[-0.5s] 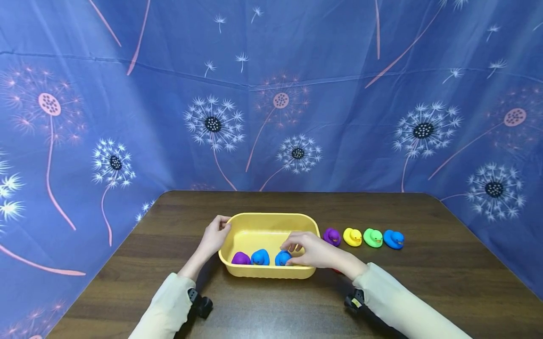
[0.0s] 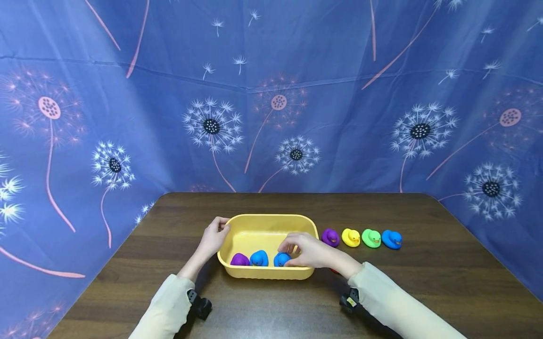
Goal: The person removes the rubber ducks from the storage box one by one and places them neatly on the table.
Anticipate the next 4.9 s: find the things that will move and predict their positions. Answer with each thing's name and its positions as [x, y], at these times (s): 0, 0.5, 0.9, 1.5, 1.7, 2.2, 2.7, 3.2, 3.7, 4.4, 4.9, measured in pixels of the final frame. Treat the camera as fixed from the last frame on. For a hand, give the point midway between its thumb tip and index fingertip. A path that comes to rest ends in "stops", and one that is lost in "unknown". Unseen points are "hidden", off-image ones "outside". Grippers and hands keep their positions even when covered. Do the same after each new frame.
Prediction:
blue rubber duck: [282, 260] [283, 259] [283, 258] [283, 259] [283, 258] [283, 258] [283, 256] [285, 253] [290, 247] [301, 241] [312, 240]
right hand: [286, 264] [285, 263] [285, 263] [286, 264] [286, 264] [287, 263] [287, 260] [287, 256] [292, 249] [304, 245] [317, 243]

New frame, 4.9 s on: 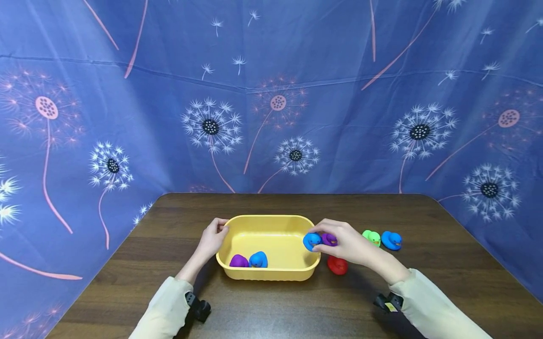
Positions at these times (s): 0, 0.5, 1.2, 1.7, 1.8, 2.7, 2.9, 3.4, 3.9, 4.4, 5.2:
blue rubber duck: [312, 241] [323, 243] [338, 243] [348, 247] [350, 249] [358, 260] stops
right hand: [317, 245] [328, 245] [345, 247] [356, 251] [358, 252] [368, 263] [368, 265] [367, 266] [367, 261] [355, 252] [322, 246]

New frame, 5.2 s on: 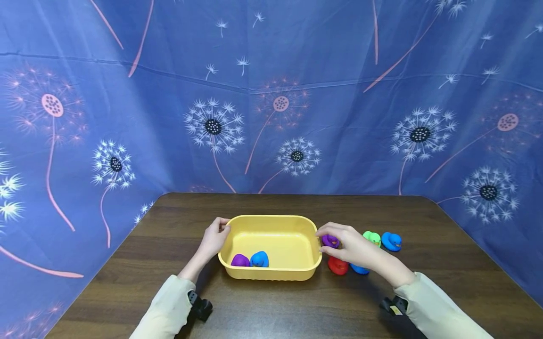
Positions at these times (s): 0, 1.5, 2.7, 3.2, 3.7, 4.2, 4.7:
right hand: [324, 246] [266, 254] [262, 264] stops

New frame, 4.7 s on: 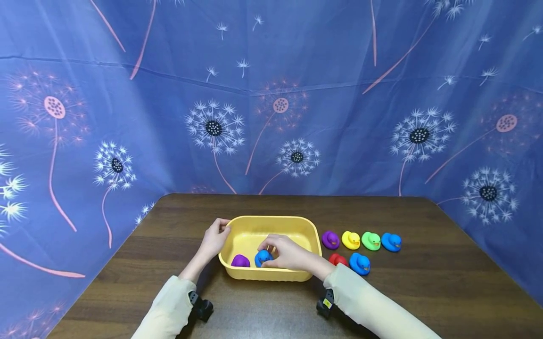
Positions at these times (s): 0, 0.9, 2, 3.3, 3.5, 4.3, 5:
blue rubber duck: [264, 258] [269, 248] [286, 245] [318, 239] [321, 238] [341, 239] [356, 243]
right hand: [265, 262] [270, 250] [288, 248] [321, 241] [325, 240] [346, 241] [362, 244]

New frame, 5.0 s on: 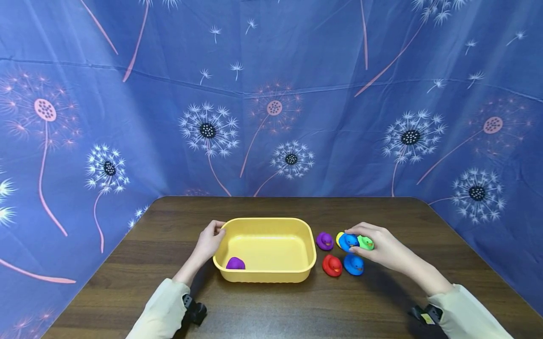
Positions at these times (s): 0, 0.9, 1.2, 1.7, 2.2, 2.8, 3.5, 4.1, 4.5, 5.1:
blue rubber duck: [349, 243] [369, 252] [373, 256] [375, 263] stops
right hand: [355, 245] [375, 254] [380, 258] [384, 265] [384, 268] [384, 269] [381, 257] [357, 247] [334, 246] [311, 248]

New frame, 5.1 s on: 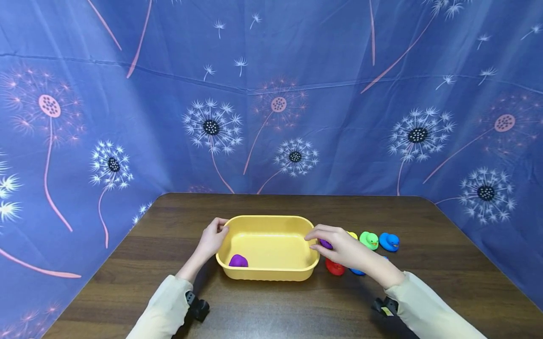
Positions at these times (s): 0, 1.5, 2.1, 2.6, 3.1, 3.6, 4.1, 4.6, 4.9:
right hand: [314, 247] [253, 251] [242, 255] [242, 260] stops

